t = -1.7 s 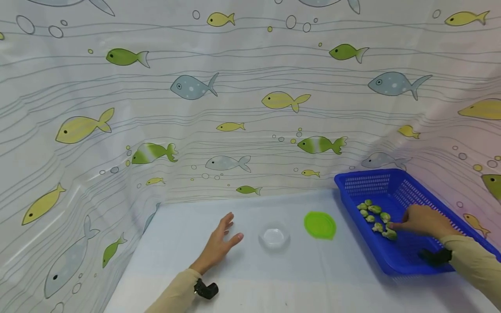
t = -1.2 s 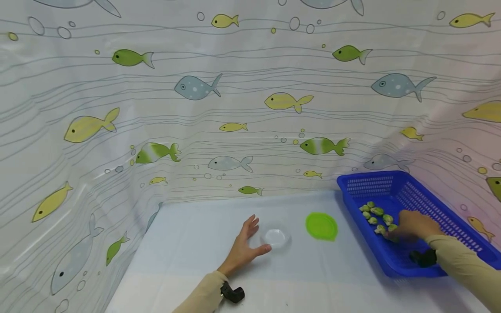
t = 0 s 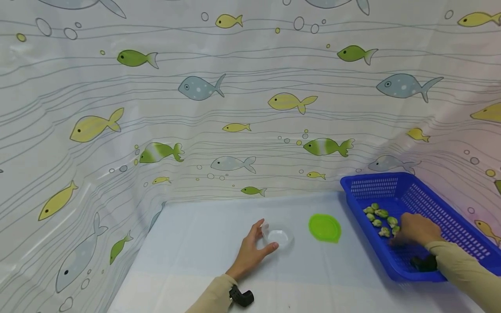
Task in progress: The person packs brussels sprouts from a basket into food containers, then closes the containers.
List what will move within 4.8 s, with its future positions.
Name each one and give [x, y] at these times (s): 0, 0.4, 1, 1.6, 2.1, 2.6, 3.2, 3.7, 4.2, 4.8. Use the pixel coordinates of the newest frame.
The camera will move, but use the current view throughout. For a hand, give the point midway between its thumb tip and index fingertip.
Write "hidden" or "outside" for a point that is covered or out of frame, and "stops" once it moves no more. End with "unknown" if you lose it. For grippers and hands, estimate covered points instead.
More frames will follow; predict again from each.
brussels sprout: hidden hidden [391, 219] [376, 205] [351, 203] [325, 207] [303, 211] [287, 221] [279, 225] [273, 228]
right hand: [394, 242] [394, 241] [387, 223] [374, 208] [348, 206] [321, 211] [297, 214] [282, 224] [274, 229] [268, 231]

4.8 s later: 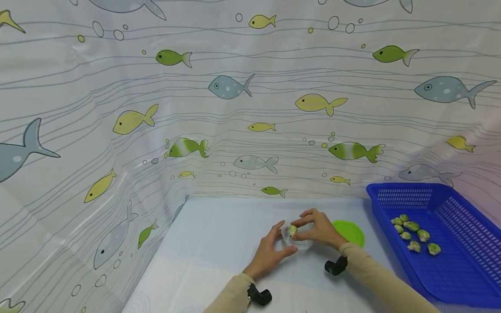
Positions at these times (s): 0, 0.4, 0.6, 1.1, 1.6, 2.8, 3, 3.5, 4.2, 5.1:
right hand: [288, 233] [285, 235] [285, 238] [285, 239] [285, 239] [293, 227] [305, 219] [358, 203] [410, 229] [432, 249]

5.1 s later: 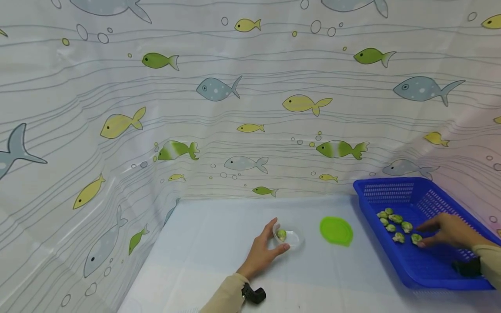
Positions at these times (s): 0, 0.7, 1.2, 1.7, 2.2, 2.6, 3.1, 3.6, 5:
brussels sprout: [416, 238] [415, 238] [415, 238] [416, 237] [413, 232] [417, 225] [402, 211] [381, 201] [317, 209]
right hand: [415, 240] [411, 242] [410, 243] [410, 243] [409, 239] [413, 228] [396, 212] [378, 204] [313, 212]

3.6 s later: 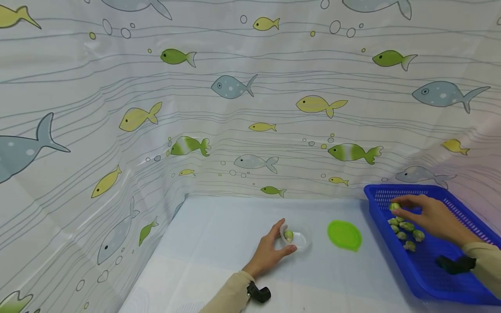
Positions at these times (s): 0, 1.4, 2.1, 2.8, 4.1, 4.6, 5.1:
brussels sprout: [395, 207] [328, 211] [308, 224] [303, 229] [296, 235] stops
right hand: [391, 210] [323, 214] [302, 226] [297, 232] [290, 240] stops

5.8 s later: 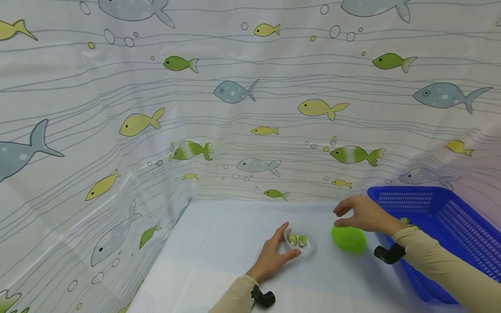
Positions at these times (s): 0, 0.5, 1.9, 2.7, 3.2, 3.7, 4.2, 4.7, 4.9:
brussels sprout: [424, 238] [424, 238] [424, 238] [425, 236] [425, 236] [425, 236] [429, 235] [428, 225] [423, 221]
right hand: [330, 222] [375, 212] [424, 241] [422, 242] [422, 244] [423, 243] [426, 241] [424, 229] [419, 225]

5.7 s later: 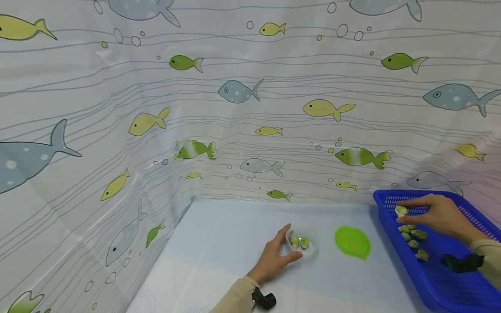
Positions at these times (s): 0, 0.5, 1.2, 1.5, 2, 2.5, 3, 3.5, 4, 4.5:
brussels sprout: [401, 210] [378, 212] [350, 222] [337, 226] [321, 231] [314, 233] [309, 235] [306, 237] stops
right hand: [394, 214] [373, 216] [343, 225] [329, 230] [314, 235] [307, 236] [302, 238] [299, 241] stops

